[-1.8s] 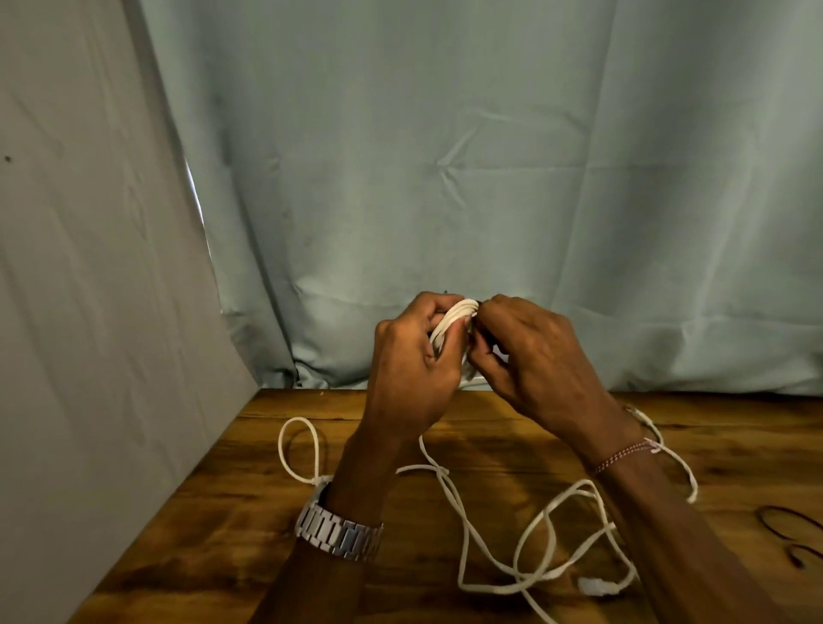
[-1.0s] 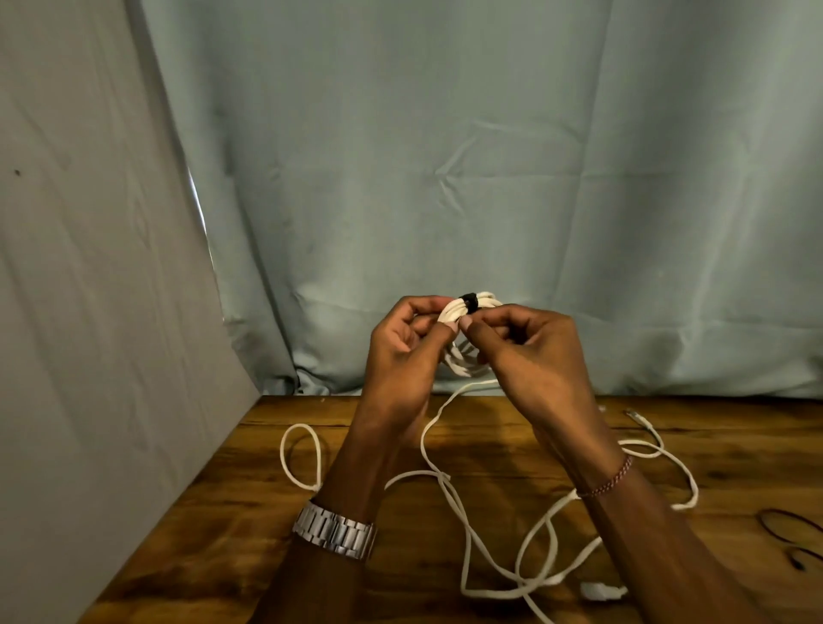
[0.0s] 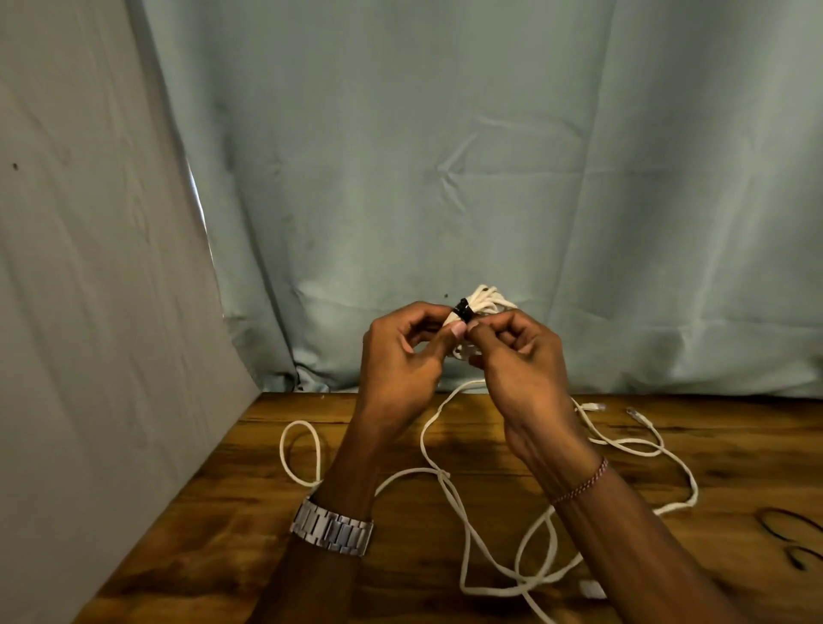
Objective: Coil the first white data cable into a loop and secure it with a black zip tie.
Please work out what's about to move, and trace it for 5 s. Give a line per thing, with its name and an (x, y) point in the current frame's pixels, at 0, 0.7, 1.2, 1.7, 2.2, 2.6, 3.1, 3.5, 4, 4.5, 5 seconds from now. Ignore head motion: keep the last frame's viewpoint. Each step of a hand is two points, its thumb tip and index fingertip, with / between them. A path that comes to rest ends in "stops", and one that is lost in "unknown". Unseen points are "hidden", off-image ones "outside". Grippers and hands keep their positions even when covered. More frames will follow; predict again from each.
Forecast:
coiled white data cable: (478, 313) (482, 324) (468, 324) (476, 347) (461, 344) (451, 343) (451, 351) (467, 359) (507, 354) (663, 390) (757, 439)
black zip tie: (463, 310) (473, 319) (454, 310) (476, 329) (458, 305) (449, 308) (451, 320) (468, 321) (491, 320) (650, 350) (754, 416)
left hand: (459, 328)/(464, 313) (466, 336)/(475, 326) (447, 327)/(457, 312) (460, 335)/(472, 316) (435, 307)/(446, 319) (423, 302)/(439, 314) (432, 310)/(460, 327) (443, 318)/(471, 349) (457, 324)/(485, 331) (580, 389)/(596, 389) (671, 423)/(680, 420)
right hand: (472, 323)/(467, 325) (476, 330)/(476, 339) (462, 314)/(477, 335) (490, 355)/(477, 310) (465, 329)/(458, 309) (457, 339)/(450, 327) (446, 346)/(454, 342) (469, 339)/(469, 344) (516, 347)/(524, 336) (668, 381)/(675, 381) (758, 412)/(785, 441)

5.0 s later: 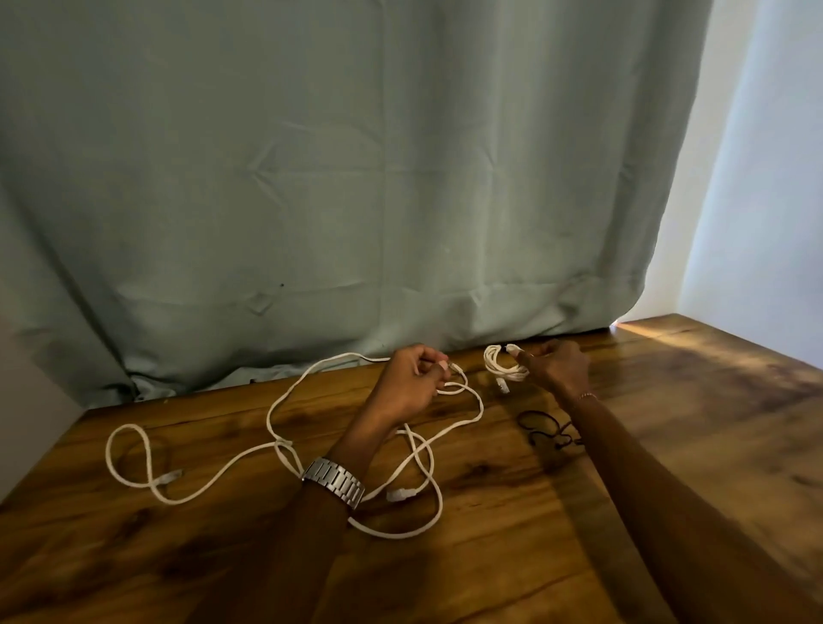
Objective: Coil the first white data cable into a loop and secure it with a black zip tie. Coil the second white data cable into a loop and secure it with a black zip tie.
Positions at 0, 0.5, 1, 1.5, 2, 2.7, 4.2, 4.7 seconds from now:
coiled white data cable: (504, 364) (502, 382) stops
black zip tie: (504, 349) (499, 373) stops
white data cable: (379, 491) (379, 491) (367, 463) (344, 323) (294, 198) (306, 200) (281, 287) (312, 263)
left hand: (439, 361)/(447, 359) (423, 360)/(433, 357) (351, 354)/(357, 368) (296, 310)/(295, 342) (225, 181)/(209, 239) (248, 216)/(256, 243) (237, 234)/(240, 269) (239, 274)/(227, 297)
right hand: (509, 346)/(526, 363) (511, 362)/(533, 376) (368, 449)/(352, 431) (285, 328)/(293, 319) (290, 187)/(292, 203) (336, 179)/(325, 157) (276, 240)/(266, 225) (345, 202)/(337, 216)

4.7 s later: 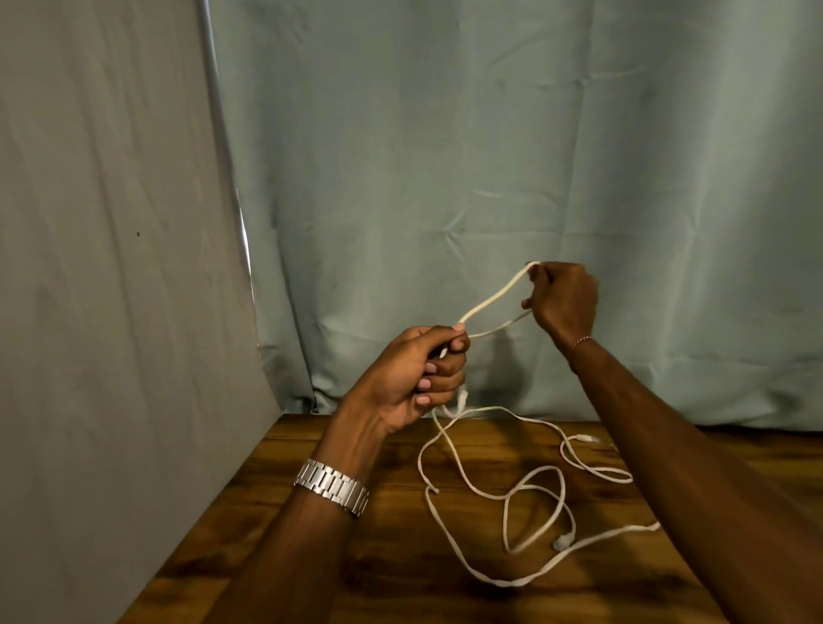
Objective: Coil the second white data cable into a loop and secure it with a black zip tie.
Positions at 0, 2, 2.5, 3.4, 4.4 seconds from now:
white data cable: (482, 315) (439, 365) (427, 389) (440, 363) (411, 364)
left hand: (459, 329)/(454, 350) (453, 351)/(473, 323) (434, 368)/(451, 350) (465, 343)/(499, 353) (420, 336)/(413, 309)
right hand: (537, 266)/(526, 277) (452, 377)/(454, 377) (452, 399)/(431, 389) (468, 339)/(449, 297) (443, 391)/(421, 352)

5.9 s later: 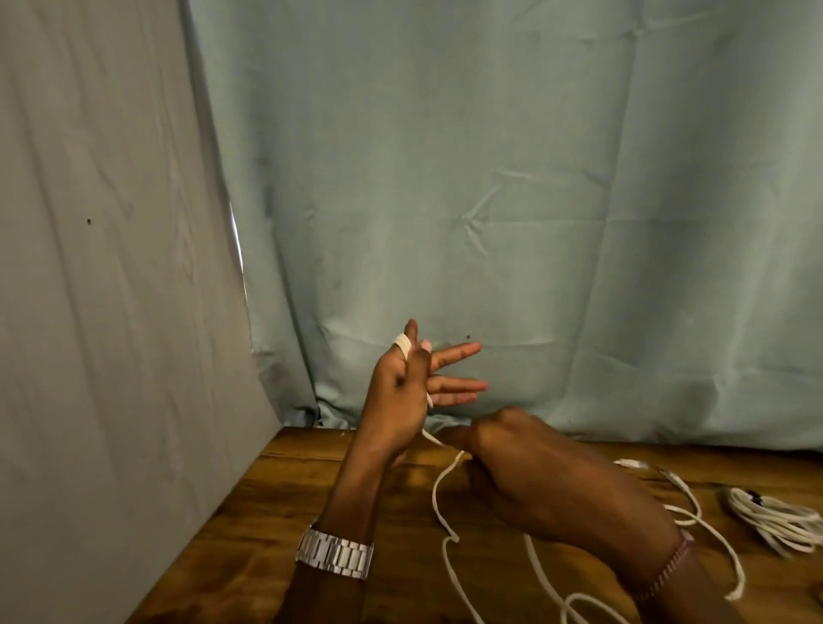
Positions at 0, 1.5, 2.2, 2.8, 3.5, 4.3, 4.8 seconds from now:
white data cable: (417, 377) (481, 385) (382, 365) (450, 387) (511, 390) (435, 373) (482, 405)
left hand: (425, 340)/(422, 309) (484, 353)/(488, 396) (382, 324)/(393, 350) (461, 351)/(476, 380) (518, 354)/(513, 403) (444, 331)/(464, 355) (495, 361)/(525, 399)
right hand: (463, 458)/(426, 433) (495, 365)/(458, 340) (447, 496)/(435, 490) (504, 372)/(490, 348) (524, 340)/(501, 303) (473, 431)/(443, 413) (514, 369)/(517, 354)

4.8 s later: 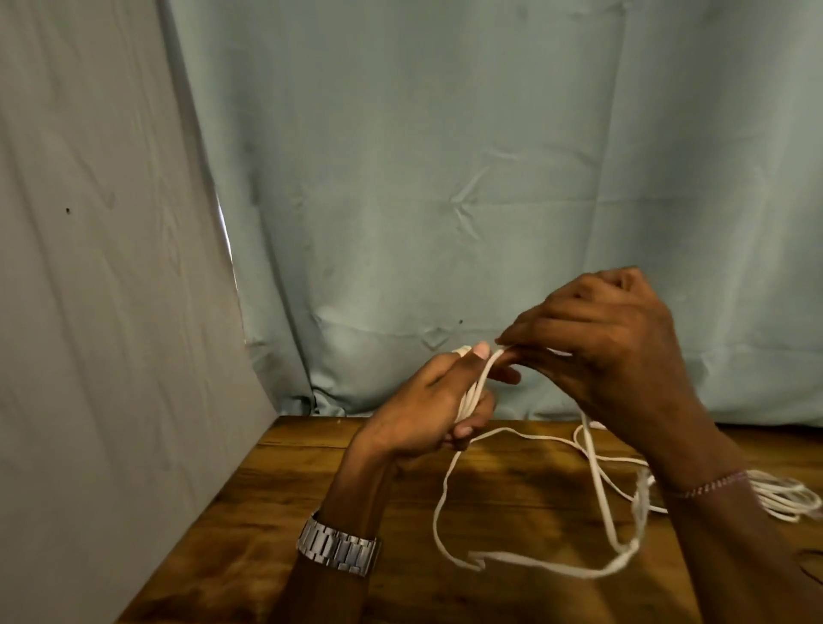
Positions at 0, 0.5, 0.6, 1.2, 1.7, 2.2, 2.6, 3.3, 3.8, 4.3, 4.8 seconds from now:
white data cable: (473, 386) (448, 397) (448, 394) (411, 359) (426, 348) (399, 342) (376, 331) (463, 378) (465, 376) (459, 374) (472, 396)
left hand: (485, 342)/(516, 380) (475, 379)/(442, 418) (464, 368)/(443, 411) (408, 308)/(434, 284) (464, 343)/(443, 296) (440, 327)/(439, 357) (399, 315)/(416, 333) (469, 332)/(471, 395) (472, 333)/(454, 384) (473, 320)/(469, 391) (480, 323)/(476, 378)
right hand: (503, 349)/(506, 334) (484, 369)/(474, 350) (477, 365)/(457, 341) (447, 459)/(433, 423) (456, 423)/(454, 424) (441, 478)/(424, 406) (445, 449)/(451, 443) (503, 329)/(491, 311) (493, 325)/(445, 319) (486, 321)/(493, 356) (495, 320)/(483, 349)

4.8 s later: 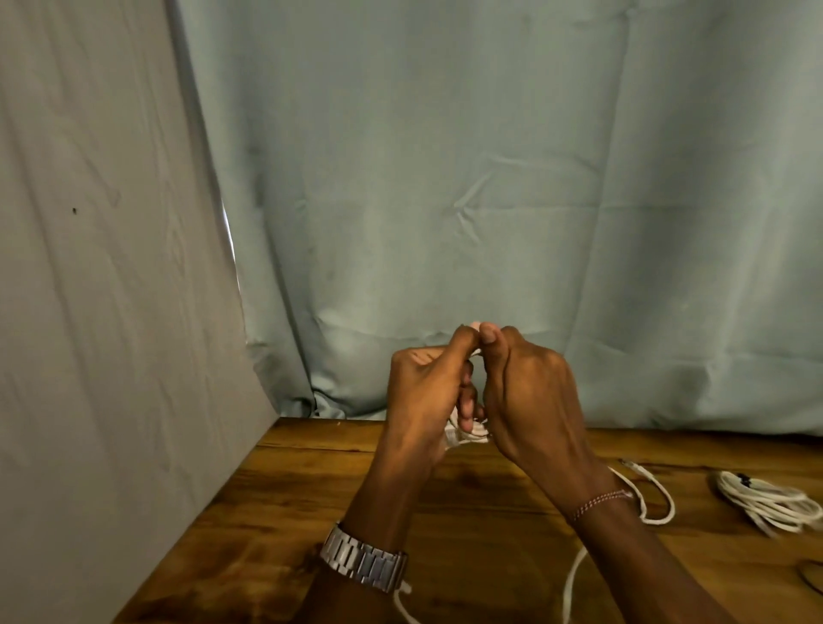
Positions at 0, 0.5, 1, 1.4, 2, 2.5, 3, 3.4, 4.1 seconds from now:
white data cable: (471, 399) (493, 365) (484, 367) (505, 354) (476, 367) (492, 376) (487, 375) (488, 378) (477, 369)
left hand: (480, 326)/(475, 381) (480, 323)/(500, 355) (452, 318)/(475, 357) (494, 328)/(510, 382) (444, 314)/(451, 359) (464, 318)/(457, 368) (462, 317)/(479, 370) (485, 336)/(497, 362) (458, 317)/(472, 347)
right hand: (494, 323)/(483, 353) (520, 307)/(519, 343) (500, 309)/(478, 358) (544, 315)/(501, 379) (500, 333)/(474, 325) (505, 349)/(492, 337) (468, 373)/(470, 353) (496, 384)/(517, 389) (506, 375)/(530, 370)

